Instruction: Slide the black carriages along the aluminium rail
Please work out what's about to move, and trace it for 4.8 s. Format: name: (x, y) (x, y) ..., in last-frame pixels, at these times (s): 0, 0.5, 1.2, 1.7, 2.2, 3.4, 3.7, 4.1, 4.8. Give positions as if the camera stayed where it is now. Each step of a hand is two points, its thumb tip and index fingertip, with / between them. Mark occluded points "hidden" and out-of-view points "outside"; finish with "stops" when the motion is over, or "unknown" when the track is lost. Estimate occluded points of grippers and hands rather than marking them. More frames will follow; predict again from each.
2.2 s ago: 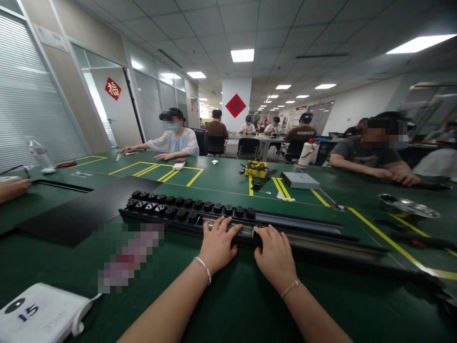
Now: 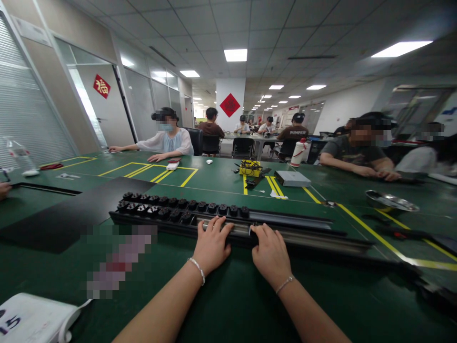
black carriage: (253, 233) (255, 233) (255, 233) (255, 233) (256, 233) (259, 233) (262, 229) stops
right hand: (262, 245)/(251, 228) (263, 246)/(252, 228) (263, 245)/(253, 228) (262, 244)/(254, 229) (263, 243)/(255, 229) (261, 232)/(258, 232) (261, 232)/(265, 222) (261, 231)/(262, 225) (261, 231)/(262, 225)

